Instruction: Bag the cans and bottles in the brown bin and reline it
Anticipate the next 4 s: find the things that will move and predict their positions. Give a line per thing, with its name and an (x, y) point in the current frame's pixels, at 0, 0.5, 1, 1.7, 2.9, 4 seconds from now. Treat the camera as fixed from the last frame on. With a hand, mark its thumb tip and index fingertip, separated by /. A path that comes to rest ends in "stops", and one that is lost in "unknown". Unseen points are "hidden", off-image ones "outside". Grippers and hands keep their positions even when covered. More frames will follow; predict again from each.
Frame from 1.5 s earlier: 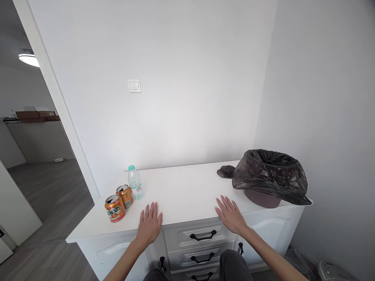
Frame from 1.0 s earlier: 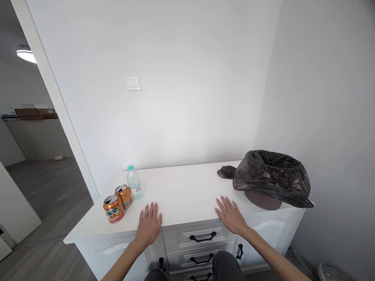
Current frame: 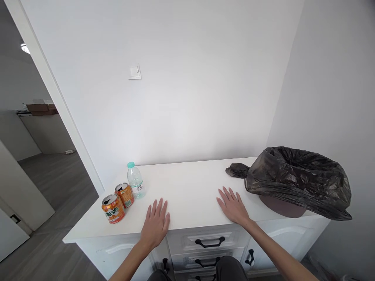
brown plastic bin: (285, 200) (285, 200) (285, 200) (285, 200) (208, 185) (203, 187)
black bin liner bag: (298, 178) (298, 178) (298, 178) (298, 178) (207, 177) (203, 179)

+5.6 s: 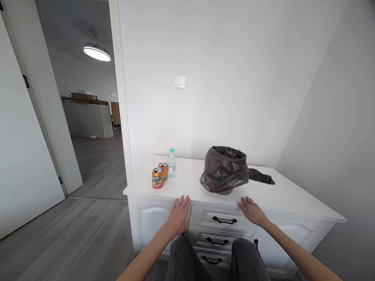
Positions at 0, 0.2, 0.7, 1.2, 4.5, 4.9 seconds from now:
left hand: (186, 221)/(191, 200) (187, 219)/(193, 199) (195, 216)/(201, 195) (196, 216)/(204, 195) unknown

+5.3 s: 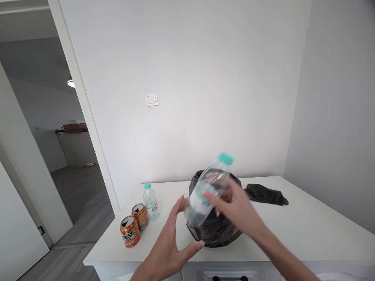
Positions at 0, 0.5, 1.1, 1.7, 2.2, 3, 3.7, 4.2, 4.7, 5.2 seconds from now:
brown plastic bin: (214, 220) (214, 220) (214, 220) (214, 220) (214, 213) (282, 211) (283, 210) (283, 210) (276, 203) (217, 211)
black bin liner bag: (214, 215) (214, 215) (214, 215) (214, 215) (215, 207) (288, 197) (290, 199) (290, 199) (276, 194) (216, 202)
clear bottle with teal cap: (208, 191) (228, 159) (165, 191) (155, 210) stops
left hand: (196, 241)/(182, 198) (217, 200)/(216, 197) (173, 202)/(165, 193) (166, 214)/(156, 212) (178, 240)/(174, 226) (189, 228)/(190, 229) (187, 229)/(188, 230) stops
right hand: (205, 191)/(207, 179) (222, 160)/(231, 150) (170, 190)/(175, 170) (235, 201)/(229, 191) (233, 203)/(225, 190) (289, 194)/(288, 192) (230, 227)/(229, 230) (249, 217)/(244, 211) (275, 196)/(279, 195) (224, 199)/(227, 201)

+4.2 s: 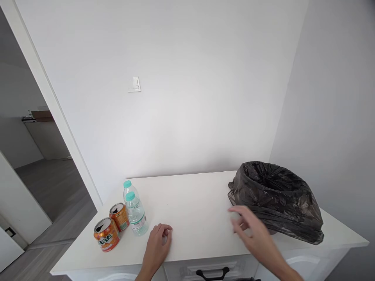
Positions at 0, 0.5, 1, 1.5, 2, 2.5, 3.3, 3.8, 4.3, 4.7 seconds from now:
brown plastic bin: (267, 209) (260, 202) (201, 213) stops
black bin liner bag: (274, 197) (261, 194) (200, 206) (204, 204) (204, 204) (204, 204) (203, 184) (198, 192) (202, 193) (200, 198)
clear bottle with teal cap: (137, 215) (137, 215) (137, 215) (137, 215) (143, 180) (193, 179) hidden hidden hidden hidden
left hand: (170, 231)/(172, 232) (170, 232)/(171, 232) (170, 234)/(172, 235) (137, 199)/(134, 193) (136, 181)/(128, 168) (200, 173)/(197, 172) (220, 218)/(227, 206) (184, 186)/(190, 176) (193, 202)/(173, 171) (190, 226)/(178, 188)
right hand: (233, 219)/(228, 212) (261, 198)/(264, 195) (208, 204)/(211, 204) (246, 209)/(247, 207) (244, 213)/(242, 213) (244, 213)/(243, 213) (241, 178)/(234, 180) (225, 180)/(224, 174) unknown

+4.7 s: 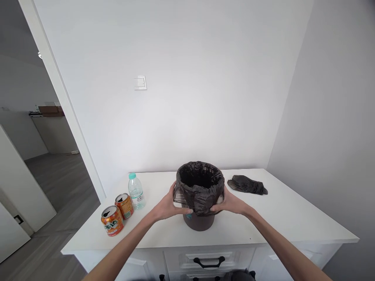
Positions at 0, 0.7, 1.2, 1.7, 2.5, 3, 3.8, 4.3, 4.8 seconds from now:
clear bottle with teal cap: (137, 191) (142, 186) (198, 174) (204, 184) stops
orange soda can: (112, 221) (112, 221) (112, 221) (112, 221) (112, 221) (112, 221) (147, 179) (197, 172) (197, 172)
orange soda can: (125, 206) (125, 206) (125, 206) (125, 206) (153, 170) (189, 181) stops
left hand: (189, 213)/(180, 180) (144, 178)/(141, 174) (195, 171)/(196, 165) (149, 191)/(147, 182) (154, 177)/(140, 159) (177, 183)/(174, 169) (143, 170)/(142, 170) (188, 158)/(189, 157) (177, 175)/(180, 181)
right hand: (213, 207)/(215, 176) (234, 210)/(234, 202) (235, 209)/(234, 201) (236, 211)/(235, 203) (236, 210)/(235, 202) (236, 209)/(235, 201) (236, 210)/(234, 203) (235, 209)/(234, 201) (224, 177)/(220, 180)

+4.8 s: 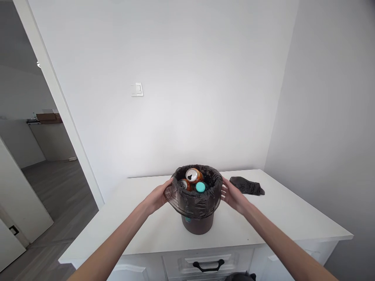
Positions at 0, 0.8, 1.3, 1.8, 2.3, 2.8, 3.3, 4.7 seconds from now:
black bin liner bag: (196, 197) (198, 168) (198, 179) (196, 177) (196, 177) (195, 169) (178, 155) (144, 219)
left hand: (174, 179)/(177, 185) (153, 159)/(145, 155) (156, 194)/(154, 189) (174, 161)/(179, 161) (173, 150)/(176, 151) (173, 141)/(175, 139) (135, 99)/(135, 101) (140, 177)/(137, 186)
right hand: (220, 179)/(217, 183) (251, 151)/(257, 144) (249, 197)/(241, 196) (219, 157)/(217, 158) (213, 150)/(216, 150) (211, 136)/(213, 138) (195, 84)/(192, 99) (145, 176)/(149, 182)

